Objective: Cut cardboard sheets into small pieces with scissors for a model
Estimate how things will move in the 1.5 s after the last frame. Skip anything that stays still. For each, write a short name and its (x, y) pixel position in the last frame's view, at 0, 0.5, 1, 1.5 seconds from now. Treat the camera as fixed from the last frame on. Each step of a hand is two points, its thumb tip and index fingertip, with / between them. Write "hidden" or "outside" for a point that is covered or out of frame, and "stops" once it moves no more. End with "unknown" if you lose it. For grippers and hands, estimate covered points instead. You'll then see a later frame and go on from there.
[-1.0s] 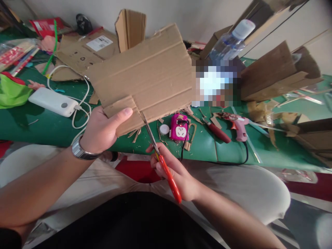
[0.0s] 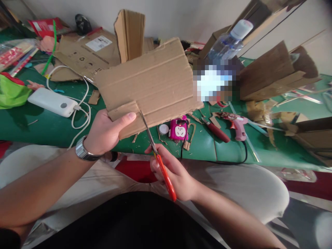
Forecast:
large brown cardboard sheet: (149, 86) (153, 90) (155, 94) (157, 95)
left hand: (139, 113)/(139, 109) (142, 117)/(141, 111) (144, 121)/(143, 115) (145, 123)/(145, 117)

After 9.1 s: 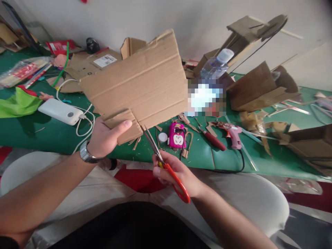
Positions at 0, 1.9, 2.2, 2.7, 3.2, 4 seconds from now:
large brown cardboard sheet: (139, 86) hidden (152, 104) (153, 110) (157, 108) (167, 117)
red and yellow handled scissors: (162, 162) (161, 158) (159, 156) (159, 159) (158, 159) (163, 163)
right hand: (151, 169)/(157, 167) (155, 161)/(150, 156) (153, 161)/(147, 148) (148, 162)/(143, 161) (145, 165)/(144, 159) (144, 177)/(143, 165)

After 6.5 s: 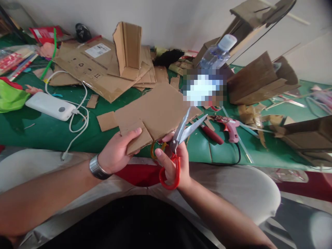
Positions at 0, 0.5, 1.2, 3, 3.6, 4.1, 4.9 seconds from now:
large brown cardboard sheet: hidden (155, 107) (142, 90) (150, 91) (162, 108) (167, 110) (181, 98)
red and yellow handled scissors: (174, 149) (161, 157) (170, 156) (185, 150) (181, 152) (170, 152) (183, 147)
right hand: (156, 149)/(162, 141) (146, 164)/(143, 145) (154, 157)/(155, 148) (169, 153)/(171, 143) (164, 156)/(167, 150) (155, 150)/(161, 149) (169, 143)/(173, 140)

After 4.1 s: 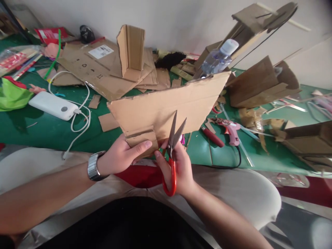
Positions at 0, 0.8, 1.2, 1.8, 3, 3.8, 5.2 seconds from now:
large brown cardboard sheet: (169, 112) (183, 100) (185, 102) (177, 114) (155, 97) (155, 111) (158, 110)
red and yellow handled scissors: (171, 154) (184, 150) (182, 149) (167, 156) (189, 158) (178, 153) (173, 146)
right hand: (156, 151)/(162, 150) (170, 145)/(174, 142) (169, 146)/(173, 142) (157, 152)/(160, 150) (170, 180)/(167, 138) (184, 172)/(168, 145) (173, 157)/(163, 138)

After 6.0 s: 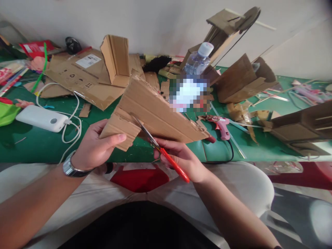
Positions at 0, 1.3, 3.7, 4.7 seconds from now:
large brown cardboard sheet: (150, 115) (170, 118) (124, 157) (137, 183)
red and yellow handled scissors: (160, 149) (151, 153) (193, 143) (166, 154)
left hand: (126, 135)/(124, 126) (132, 138)/(128, 132) (111, 147)/(113, 114) (132, 163)/(148, 145)
right hand: (160, 156)/(148, 140) (143, 162)/(138, 142) (179, 154)/(177, 140) (148, 179)/(157, 151)

